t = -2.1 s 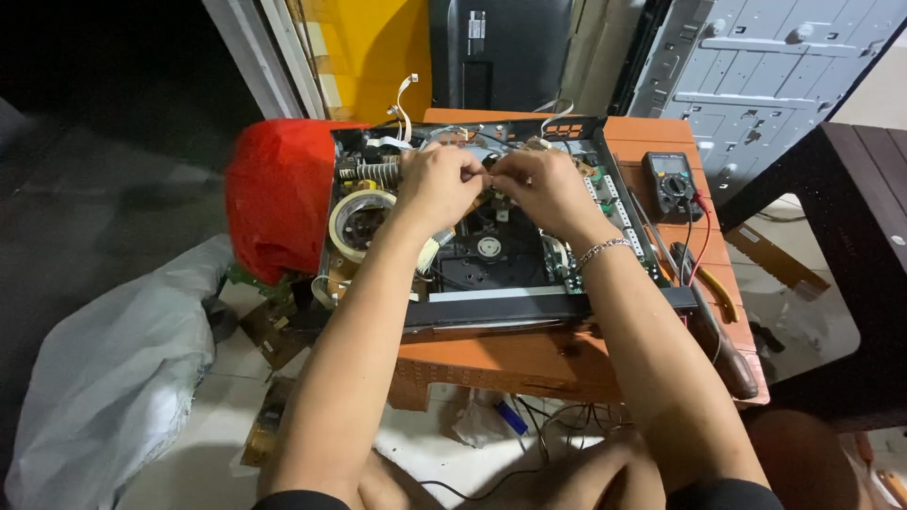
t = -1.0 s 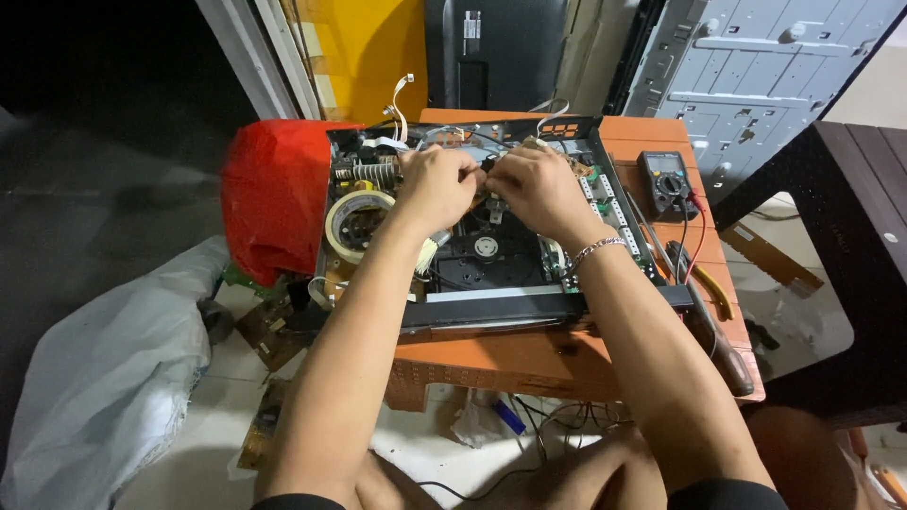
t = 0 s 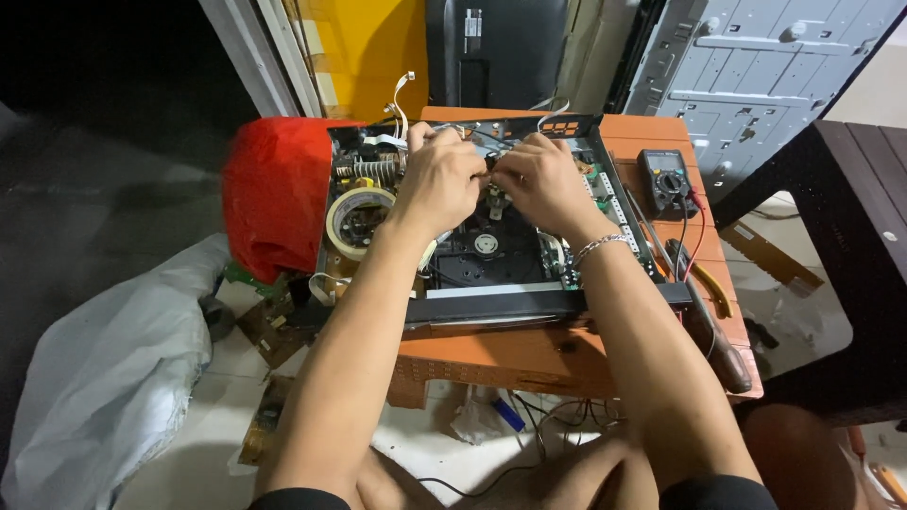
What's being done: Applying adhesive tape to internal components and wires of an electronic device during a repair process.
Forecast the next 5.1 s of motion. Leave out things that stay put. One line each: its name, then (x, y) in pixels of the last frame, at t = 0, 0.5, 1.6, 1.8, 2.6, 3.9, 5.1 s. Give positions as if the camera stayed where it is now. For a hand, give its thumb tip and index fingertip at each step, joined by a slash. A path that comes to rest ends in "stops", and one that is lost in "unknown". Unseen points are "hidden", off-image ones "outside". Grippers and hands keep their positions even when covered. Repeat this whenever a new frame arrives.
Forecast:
roll of masking tape: (360, 221) (360, 221) (360, 221) (360, 221) hidden (479, 121) (461, 127)
left hand: (480, 174)/(482, 178) (482, 177)/(481, 182) (480, 163)/(468, 190) (483, 170)/(476, 191) (431, 133)/(428, 122) (479, 167)/(493, 146) (480, 155)/(477, 144)
right hand: (492, 180)/(497, 177) (494, 178)/(500, 183) (498, 176)/(503, 179) (498, 175)/(503, 177) (508, 152)/(511, 156) (515, 133)/(520, 120) (502, 154)/(511, 153)

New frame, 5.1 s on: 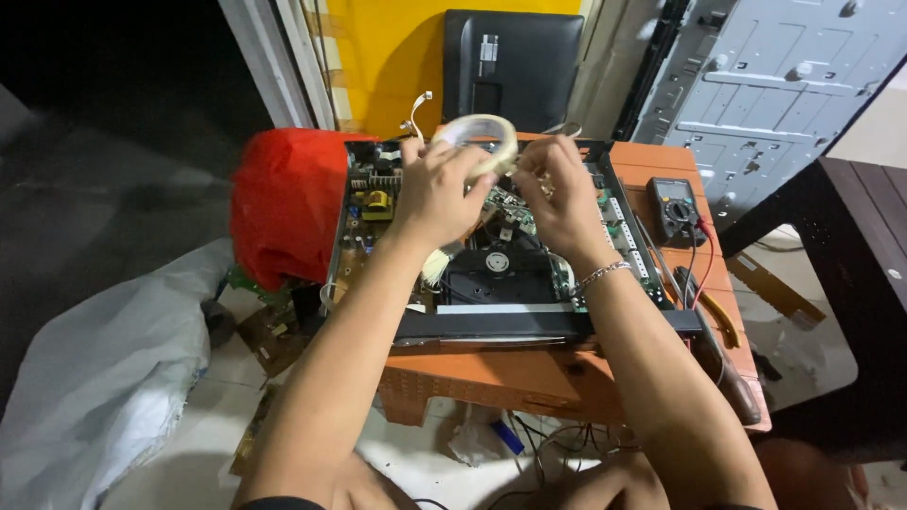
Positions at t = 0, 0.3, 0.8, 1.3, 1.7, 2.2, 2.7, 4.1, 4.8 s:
roll of masking tape: (476, 146) (476, 152) (477, 147) (472, 150) (480, 155) (397, 183) (355, 248) stops
torn strip of masking tape: hidden hidden hidden hidden hidden (569, 153) (552, 157) (509, 171) (530, 168)
left hand: (492, 174)/(490, 163) (503, 174)/(489, 162) (504, 178)/(497, 163) (506, 170)/(490, 172) (490, 156)/(483, 169) (412, 188)/(407, 187) (468, 208)/(464, 208) (502, 179)/(496, 179) (491, 211)/(489, 212)
right hand: (514, 174)/(523, 174) (509, 176)/(539, 172) (508, 175)/(526, 166) (509, 175)/(518, 161) (504, 175)/(508, 172) (549, 147)/(554, 145) (529, 163)/(544, 146) (519, 173)/(521, 152) (522, 174)/(525, 156)

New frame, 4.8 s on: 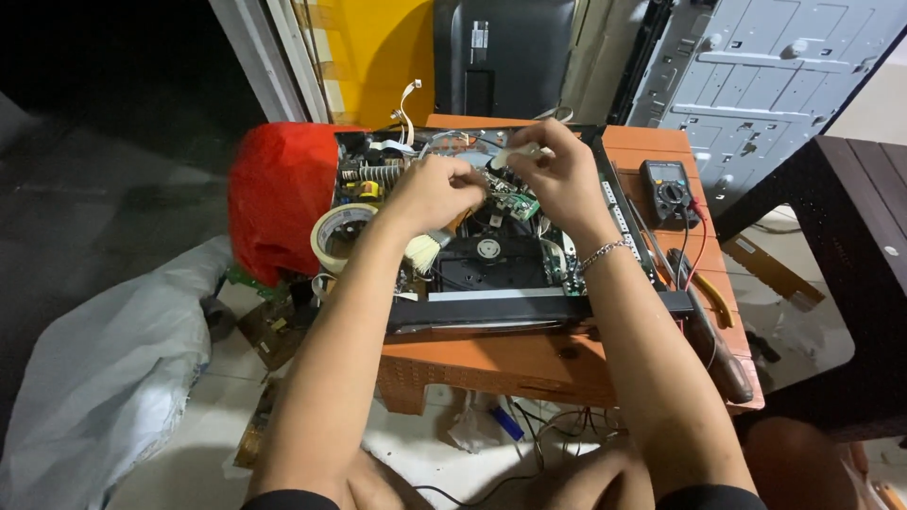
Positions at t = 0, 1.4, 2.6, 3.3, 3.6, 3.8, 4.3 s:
torn strip of masking tape: (519, 153) (507, 172) (492, 185) (484, 180) (479, 178) stops
left hand: (482, 197)/(480, 199) (478, 201)/(485, 194) (485, 204)/(486, 194) (477, 192)/(478, 188) (476, 191)/(466, 177) stops
right hand: (511, 159)/(514, 140) (501, 177)/(492, 163) (497, 194)/(490, 179) (491, 199)/(500, 168) (490, 204)/(492, 194) (486, 204)/(484, 190) (484, 196)/(487, 188)

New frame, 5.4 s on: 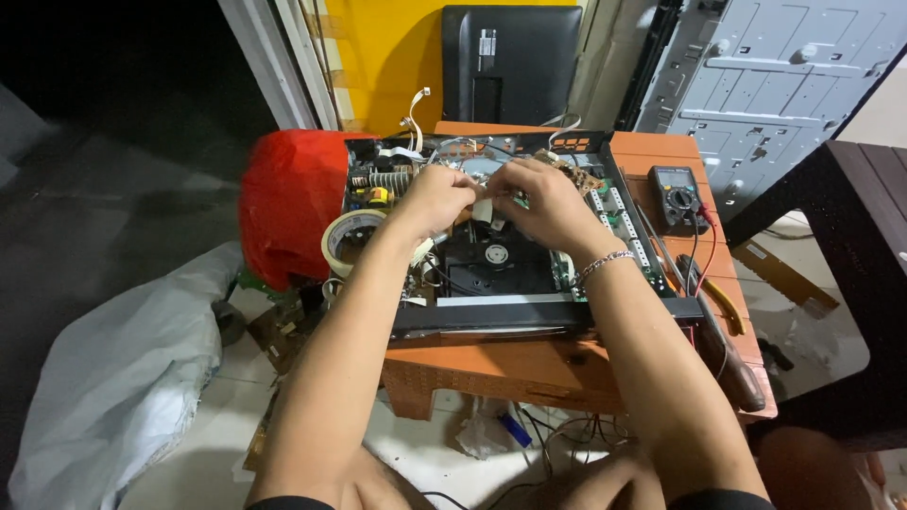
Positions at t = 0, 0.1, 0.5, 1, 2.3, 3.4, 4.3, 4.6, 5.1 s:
torn strip of masking tape: (482, 208) (483, 209) (490, 187) (492, 182) (486, 186) stops
left hand: (474, 202)/(485, 200) (476, 198)/(484, 196) (477, 195)/(485, 198) (493, 200)/(491, 190) (472, 189)/(477, 202) (475, 186)/(484, 190) (482, 187)/(477, 195) (480, 188)/(477, 207) (472, 192)/(474, 207)
right hand: (493, 206)/(493, 194) (494, 213)/(492, 195) (499, 193)/(501, 186) (501, 188)/(508, 181) (498, 203)/(500, 182) (497, 194)/(497, 185) (501, 190)/(502, 185) (497, 189)/(499, 182) (500, 199)/(496, 187)

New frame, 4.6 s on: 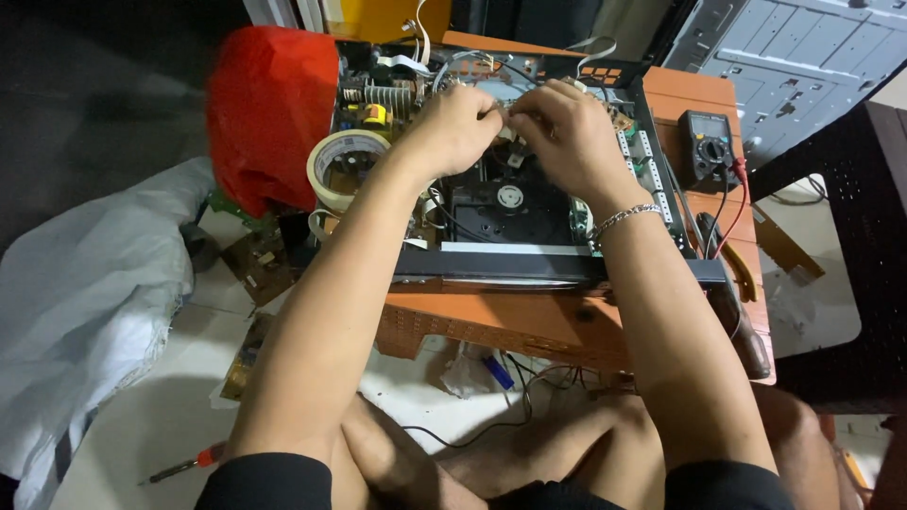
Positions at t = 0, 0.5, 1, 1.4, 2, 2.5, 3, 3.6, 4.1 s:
left hand: (493, 118)/(487, 141) (484, 122)/(485, 140) (494, 124)/(489, 145) (491, 120)/(488, 139) (489, 123)/(486, 138) (493, 117)/(493, 132) (501, 110)/(492, 123) (504, 106)/(493, 130) (497, 120)/(493, 136)

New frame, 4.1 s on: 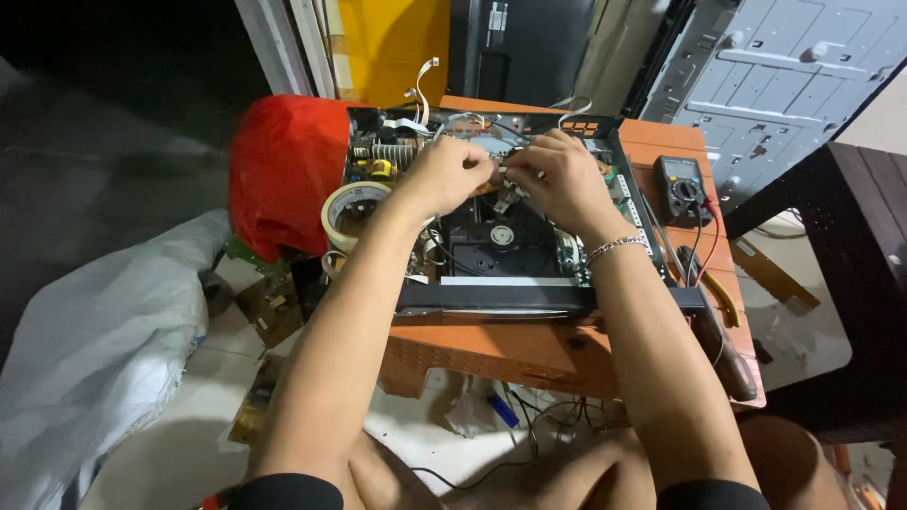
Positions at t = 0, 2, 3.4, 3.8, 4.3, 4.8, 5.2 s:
roll of masking tape: (356, 214) (356, 214) (471, 132) (496, 100) (485, 113) (498, 126) (496, 115)
left hand: (490, 170)/(488, 183) outside (496, 177)/(485, 165) (525, 130)/(507, 125) (508, 141)/(498, 129) (512, 147)/(504, 125) (510, 135)/(499, 113)

